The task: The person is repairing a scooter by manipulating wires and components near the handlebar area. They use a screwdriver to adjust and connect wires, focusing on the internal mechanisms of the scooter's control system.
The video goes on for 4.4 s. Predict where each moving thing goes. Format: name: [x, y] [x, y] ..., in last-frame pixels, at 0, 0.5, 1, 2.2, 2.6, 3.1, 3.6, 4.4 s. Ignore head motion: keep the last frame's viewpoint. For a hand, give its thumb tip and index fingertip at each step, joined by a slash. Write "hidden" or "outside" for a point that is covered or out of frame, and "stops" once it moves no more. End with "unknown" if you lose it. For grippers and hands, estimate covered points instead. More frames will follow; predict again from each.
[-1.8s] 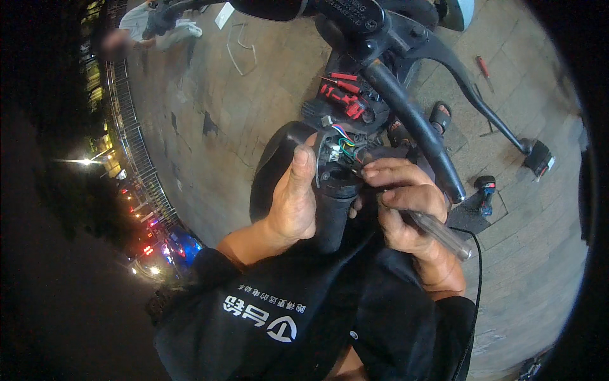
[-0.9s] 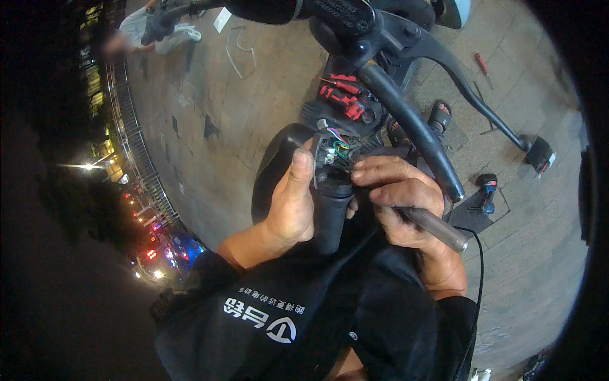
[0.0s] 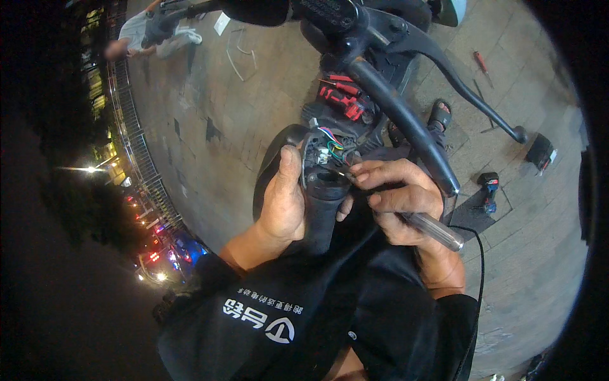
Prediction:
clear-handled screwdriver: [400, 211] [390, 221] [395, 225] [393, 229] [395, 228] [395, 223] [398, 216] [379, 237]
left hand: [276, 144]/[333, 144] [286, 148]/[329, 141] [279, 154]/[334, 140] [270, 159]/[322, 137] [276, 161]/[323, 134] [272, 154]/[324, 133] [277, 156]/[328, 131] [267, 151]/[336, 129]
right hand: [368, 201]/[374, 205] [354, 206]/[359, 203] [363, 208]/[370, 209] [359, 216]/[371, 214] [360, 216]/[373, 216] [363, 210]/[375, 211] [369, 210]/[378, 207] [345, 222]/[357, 221]

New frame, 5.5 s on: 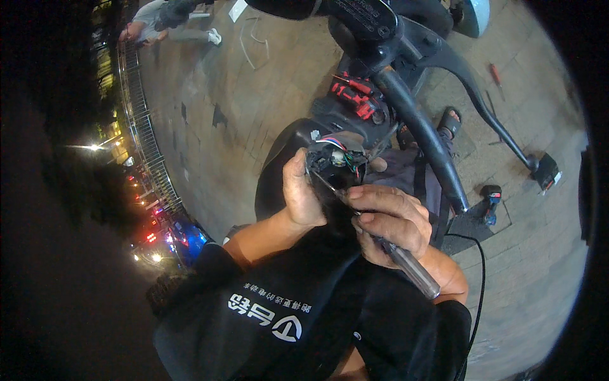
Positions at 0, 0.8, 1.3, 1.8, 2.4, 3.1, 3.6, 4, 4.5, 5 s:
black throttle grip with wired switch housing: [335, 178] [337, 178] [345, 177] [351, 171] [345, 171] [346, 172] [342, 168] [350, 176] [373, 172] [391, 171]
clear-handled screwdriver: [378, 237] [382, 238] [394, 247] [393, 254] [368, 253] [363, 254] [395, 261] [404, 200] [408, 199] [425, 201]
left hand: [282, 144]/[355, 136] [282, 150]/[349, 134] [296, 160]/[347, 133] [311, 167]/[337, 123] [306, 162]/[331, 125] [305, 162]/[334, 130] [300, 156]/[337, 132] [305, 172]/[339, 124] [360, 192]/[365, 125] [389, 191]/[385, 127]
right hand: [348, 220]/[363, 219] [352, 227]/[366, 222] [369, 238]/[383, 234] [365, 239]/[375, 235] [348, 241]/[343, 231] [340, 230]/[339, 234] [366, 248]/[373, 244] [372, 207]/[391, 175] [377, 200]/[390, 169] [393, 190]/[403, 164]

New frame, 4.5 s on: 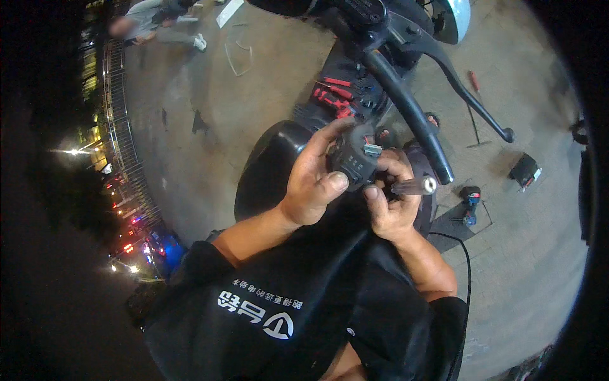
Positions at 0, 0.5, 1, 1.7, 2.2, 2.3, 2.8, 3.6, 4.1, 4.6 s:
black throttle grip with wired switch housing: [355, 162] [372, 162] [368, 154] [338, 162] [323, 149] [328, 146] [337, 141] [335, 152] stops
clear-handled screwdriver: [390, 189] [407, 191] [403, 188] [429, 252] [377, 269] [373, 270] [398, 236] [386, 193] [387, 187] [378, 187]
left hand: [344, 178]/[347, 119] [371, 180]/[366, 120] [365, 178]/[361, 117] [299, 133]/[352, 119] [277, 106]/[345, 115] [280, 103]/[348, 111] [306, 108]/[349, 114] [295, 129]/[334, 117] [300, 129]/[336, 113] [302, 126]/[334, 114]
right hand: [360, 190]/[372, 161] [375, 181]/[384, 156] [372, 174]/[380, 157] [396, 238]/[384, 220] outside/[328, 380] [331, 380]/outside [358, 214]/[369, 193] [364, 182]/[367, 166] [361, 180]/[364, 163] [351, 173]/[352, 157]

